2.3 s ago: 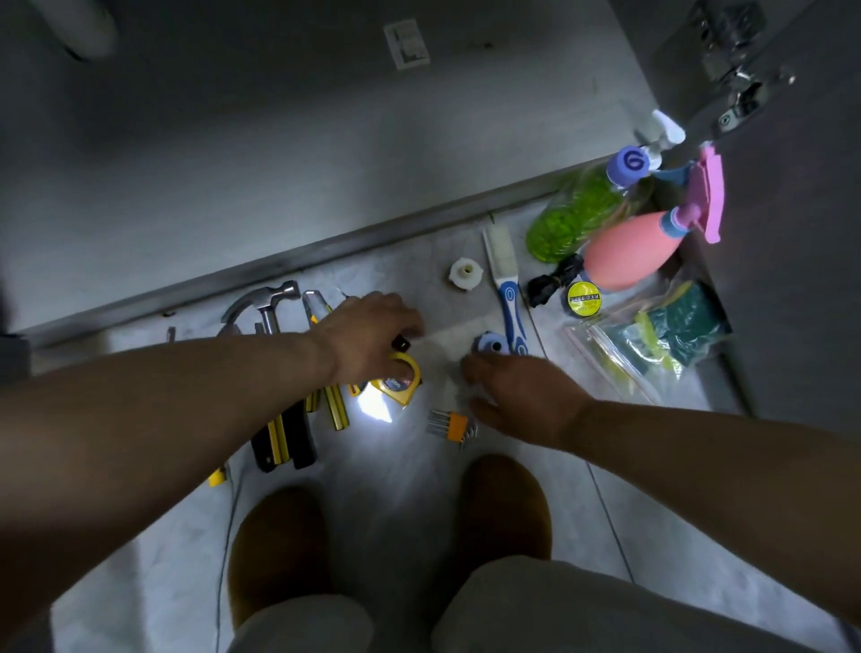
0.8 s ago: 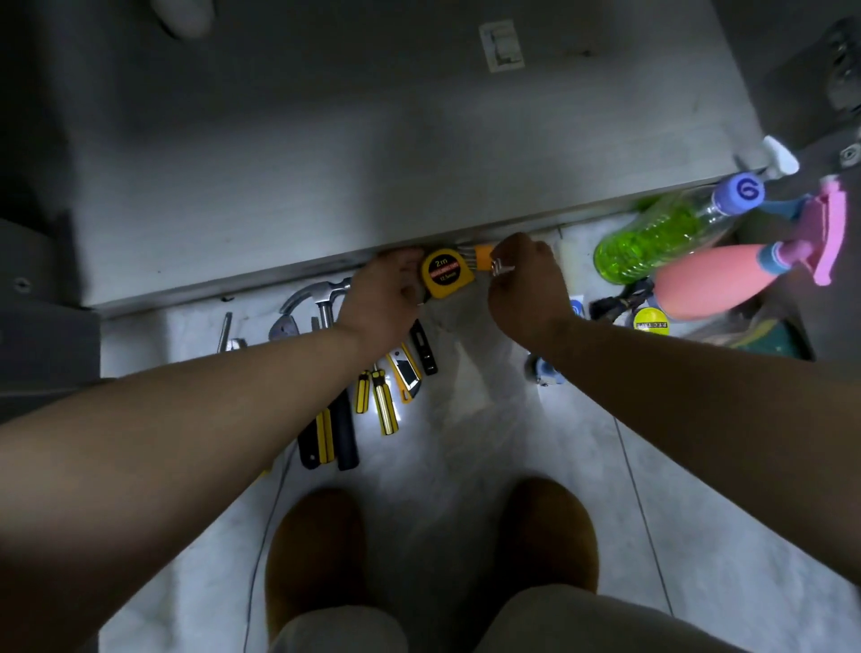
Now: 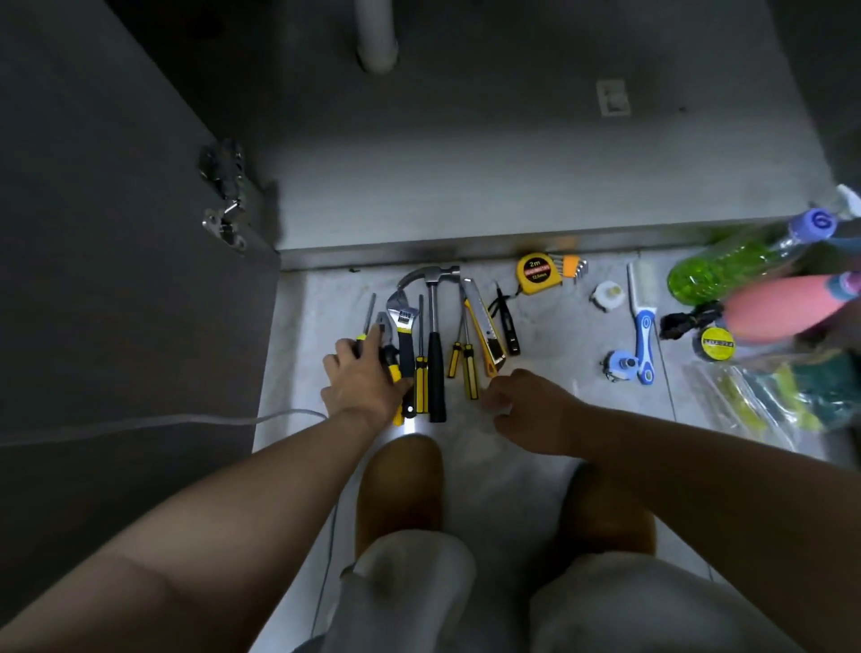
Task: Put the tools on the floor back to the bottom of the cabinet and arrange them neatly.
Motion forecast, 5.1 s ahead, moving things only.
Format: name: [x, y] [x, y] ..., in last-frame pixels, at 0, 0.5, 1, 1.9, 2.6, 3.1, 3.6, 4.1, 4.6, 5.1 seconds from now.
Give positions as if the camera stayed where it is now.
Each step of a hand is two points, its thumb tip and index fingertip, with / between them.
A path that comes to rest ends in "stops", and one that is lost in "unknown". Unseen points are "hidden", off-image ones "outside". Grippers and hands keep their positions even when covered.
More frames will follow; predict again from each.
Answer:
claw hammer with black grip: [435, 337] [483, 327] [492, 322] [587, 137] [377, 333] [363, 369] [359, 357] [343, 345] stops
adjustable wrench: [405, 350] [467, 339] [476, 344] [475, 332] [475, 332] [475, 332] [475, 332] [475, 332] [476, 342] [400, 334]
yellow-handled pliers: [393, 377] [457, 359] [460, 377] [455, 362] stops
yellow utility knife: [482, 327] [518, 316] [521, 306] [540, 330] stops
screwdriver with black and yellow grip: [366, 330] [432, 323] [427, 380] [429, 346] stops
yellow striped screwdriver: [421, 366] [489, 366] [506, 374] [500, 355] stops
short yellow striped screwdriver: [456, 350] [502, 326] [507, 332] [515, 341] stops
yellow striped screwdriver: [470, 361] [510, 338] [520, 342] [535, 348] stops
black voltage tester pen: [507, 323] [528, 304] stops
left hand: [411, 376]/[374, 323] [454, 370]/[437, 318] [475, 345]/[461, 357] [588, 213]/[595, 204] [366, 369]/[364, 366] [357, 400]/[363, 391] [361, 386]/[358, 384] [345, 380]/[335, 369] [343, 378]/[335, 367] [412, 350]/[412, 376]
right hand: [495, 412]/[485, 396] [515, 373]/[514, 361] [508, 367]/[518, 374] [677, 280]/[687, 300] [480, 393]/[476, 411] [461, 407]/[464, 380] [462, 380]/[487, 366] [492, 380]/[500, 377] [473, 396]/[485, 392] [405, 386]/[411, 403]

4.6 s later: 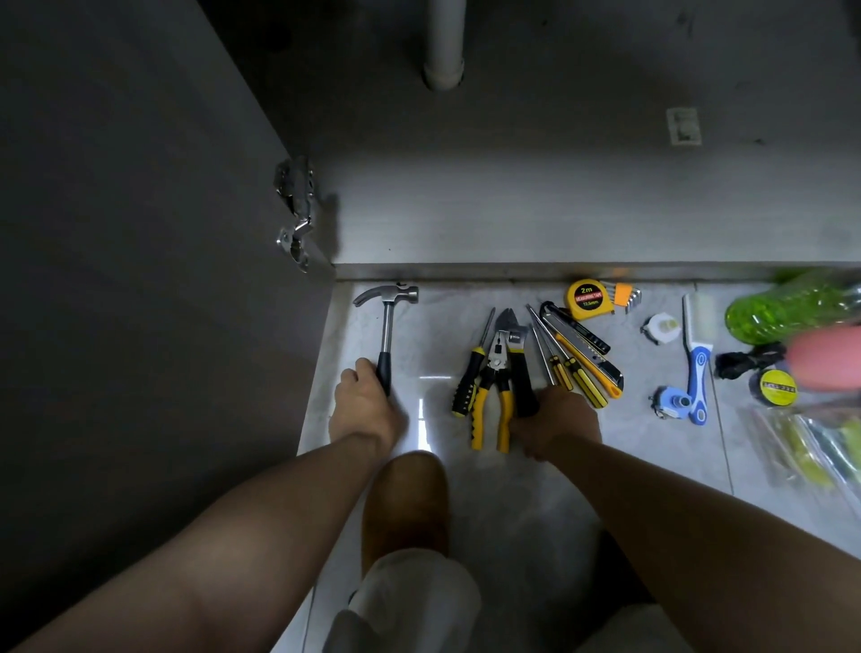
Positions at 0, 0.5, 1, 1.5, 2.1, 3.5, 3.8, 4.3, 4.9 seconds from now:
adjustable wrench: [518, 364] [446, 351] [418, 347] [419, 346] [417, 361] [399, 353] stops
yellow-handled pliers: [494, 386] [494, 386] [492, 377] [518, 388] [460, 360] [437, 362] [436, 360] stops
yellow utility knife: [585, 355] [585, 355] [585, 355] [585, 355] [585, 355] [585, 355] [585, 355] [576, 346] [547, 362]
screwdriver with black and yellow grip: [474, 368] [474, 368] [474, 368] [460, 354] [538, 374] stops
left hand: [384, 389]/[376, 377] [458, 368]/[454, 394] [420, 366]/[416, 377] [448, 390]/[446, 358] [382, 381]/[375, 368] [398, 395]/[409, 360] [399, 393]/[406, 356] [483, 396]/[497, 354] [501, 387]/[505, 367]
right hand: [514, 419]/[525, 416] [450, 405]/[455, 424] [472, 435]/[478, 383] [481, 440]/[500, 396] [441, 410]/[446, 368] [441, 421]/[423, 363] [441, 422]/[423, 362] [593, 381]/[609, 360] [552, 387]/[570, 375]

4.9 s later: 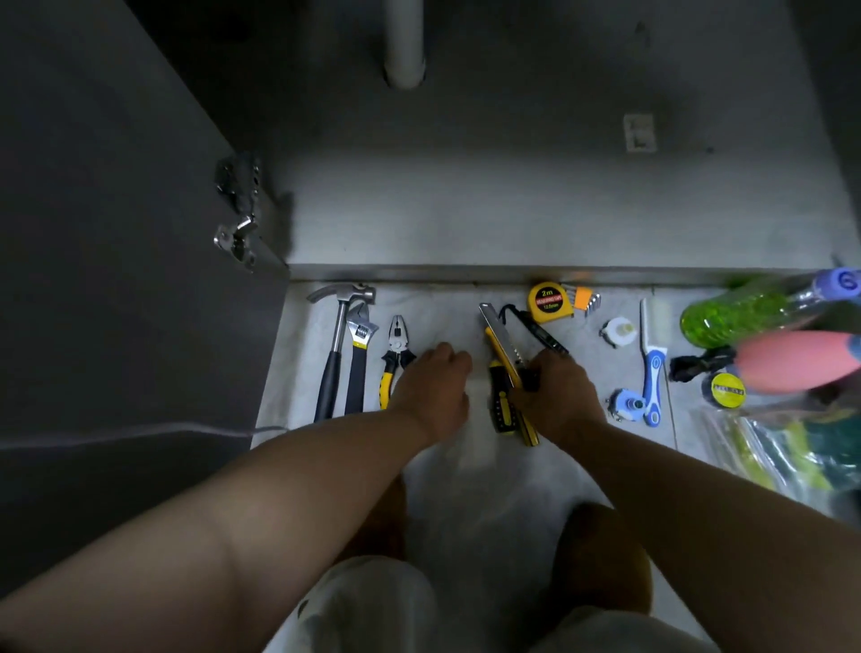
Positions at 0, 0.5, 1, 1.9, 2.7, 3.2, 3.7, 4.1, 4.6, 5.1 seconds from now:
yellow utility knife: [507, 364] [450, 390] [441, 355] [429, 343] stops
screwdriver with black and yellow grip: [498, 381] [498, 381] [498, 364] [482, 366] [491, 361] [488, 365] [474, 365] [469, 366] [466, 367] [469, 340]
yellow striped screwdriver: [517, 397] [517, 397] [507, 363] [506, 356] [511, 382] [506, 382] [499, 364] [495, 371] stops
yellow striped screwdriver: [537, 375] [537, 375] [537, 375] [523, 357] [536, 369] [542, 378] [536, 366] [530, 353] [540, 369] [534, 372]
left hand: [460, 388]/[465, 368] [435, 394]/[452, 350] [441, 401]/[449, 372] [438, 403]/[459, 357] [483, 420]/[503, 380] [480, 408]/[500, 380] [466, 405]/[487, 380] [456, 407]/[480, 380] [445, 409]/[479, 380] [479, 403]/[522, 374]
right hand: [510, 388]/[529, 376] [446, 416]/[464, 420] [493, 428]/[492, 406] [509, 417]/[501, 389] [531, 411]/[544, 388] [519, 418]/[516, 414] [505, 399]/[510, 401] [522, 396]/[524, 365] [513, 410]/[506, 392] [541, 393]/[552, 362]

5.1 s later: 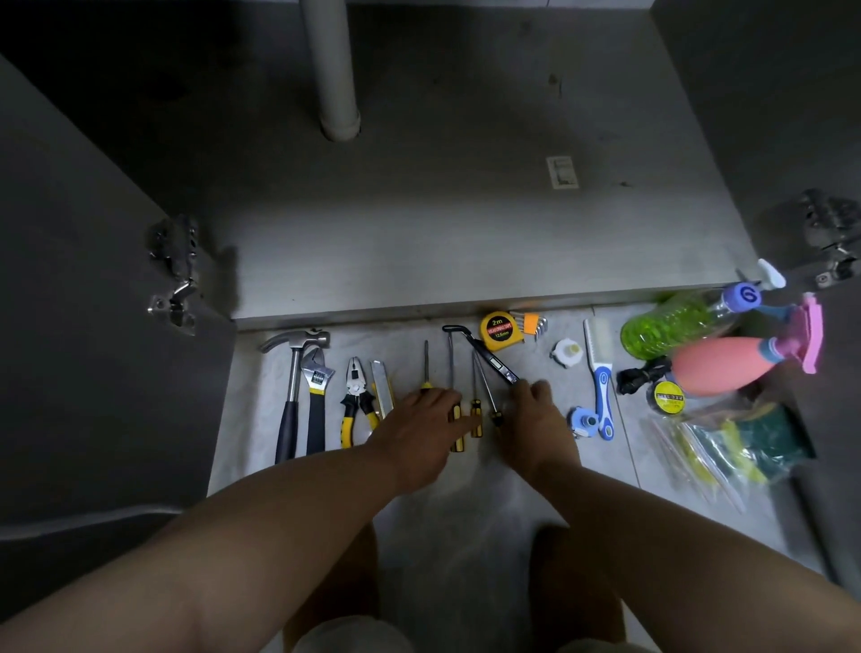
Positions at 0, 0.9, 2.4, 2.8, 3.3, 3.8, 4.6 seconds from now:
yellow tape measure: [500, 330] [500, 330] [498, 328] [510, 347] stops
yellow utility knife: [381, 388] [381, 388] [381, 388] [381, 388] [381, 388] [387, 368] [394, 368]
screwdriver with black and yellow grip: [426, 377] [423, 380] [409, 378] [409, 378] [406, 378] [423, 403] [420, 394]
yellow striped screwdriver: [455, 404] [450, 408] [448, 404] [446, 406] [445, 396] [443, 389] [438, 404]
short yellow striped screwdriver: [476, 403] [476, 403] [476, 403] [476, 403] [476, 403] [476, 403] [465, 381]
yellow striped screwdriver: [492, 401] [494, 409] [462, 408] [462, 408] [460, 382] [454, 385] [461, 400]
black voltage tester pen: [495, 362] [545, 402] stops
left hand: [442, 438]/[480, 406] [452, 455]/[463, 402] [450, 445]/[456, 391] [441, 447]/[456, 388] [414, 442]/[441, 399] [394, 431]/[410, 381] [416, 454]/[432, 387]
right hand: [501, 421]/[508, 389] [500, 437]/[507, 426] [503, 386]/[491, 327] [487, 411]/[486, 371] [445, 439]/[441, 410] [449, 451]/[435, 415] [480, 429]/[484, 397]

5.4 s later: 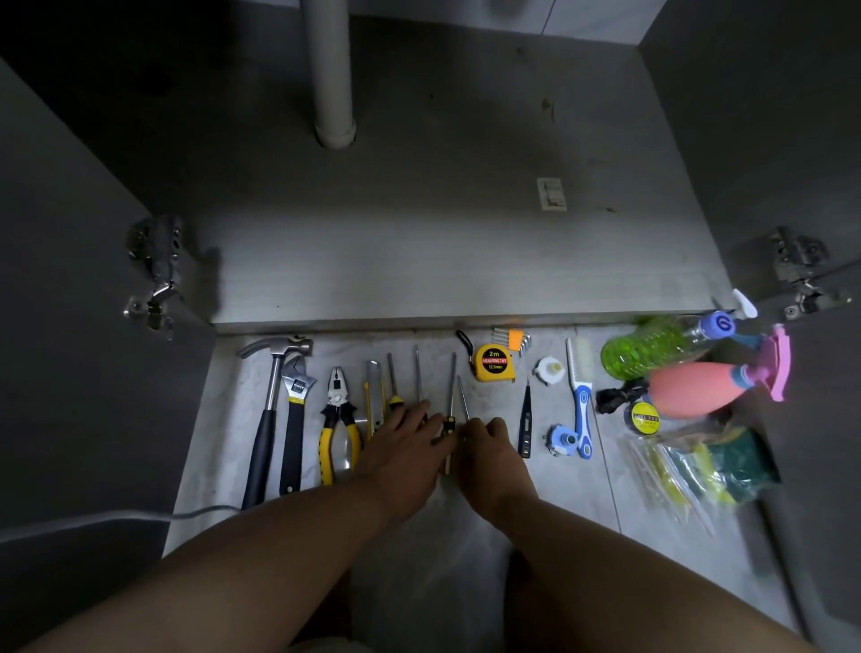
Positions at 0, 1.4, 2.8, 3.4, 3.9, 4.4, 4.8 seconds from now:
yellow tape measure: [492, 362] [505, 382] [506, 389] stops
yellow striped screwdriver: [418, 388] [421, 382] [422, 410] stops
short yellow striped screwdriver: [464, 403] [472, 422] stops
yellow striped screwdriver: [451, 411] [440, 389] [447, 418] stops
left hand: [435, 462]/[457, 417] [452, 444]/[467, 406] [463, 359]/[455, 328] [413, 649]/[377, 467] [225, 497]/[198, 487] [265, 452]/[252, 415] [281, 452]/[279, 443]
right hand: [459, 456]/[462, 431] [492, 446]/[486, 385] [547, 387]/[532, 343] [715, 639]/[608, 513] [411, 494]/[387, 483] [370, 448]/[362, 451] [361, 446]/[355, 451]

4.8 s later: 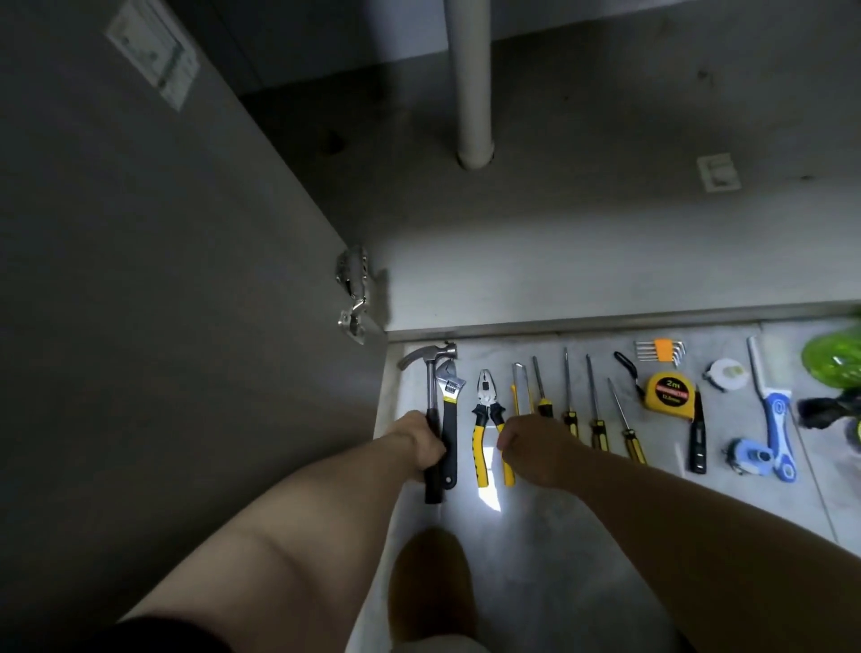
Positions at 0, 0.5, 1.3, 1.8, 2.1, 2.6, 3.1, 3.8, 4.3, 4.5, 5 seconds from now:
claw hammer with black grip: [432, 420] [493, 423] [509, 437] [632, 303] [654, 259] [560, 259] [423, 244] [401, 228] [399, 236] stops
adjustable wrench: [449, 421] [447, 419] [430, 443] [509, 359] [594, 291] [535, 271] [515, 248] [474, 238] [447, 246] stops
left hand: [440, 446]/[437, 438] [465, 417]/[470, 428] [435, 461]/[434, 461] [526, 379]/[542, 361] [609, 305]/[628, 303] [552, 282]/[569, 292] [447, 258]/[453, 250] [411, 274]/[419, 242] [414, 309]/[405, 250] [421, 328]/[415, 272] [482, 389]/[469, 389]
right hand: [513, 445]/[506, 450] [484, 470]/[472, 444] [536, 489]/[507, 468] [617, 369]/[593, 346] [607, 341]/[583, 304] [554, 273]/[522, 316] [543, 254]/[522, 268] [484, 258]/[472, 252] [440, 310]/[452, 257] [451, 296]/[455, 265] [533, 362]/[525, 373]

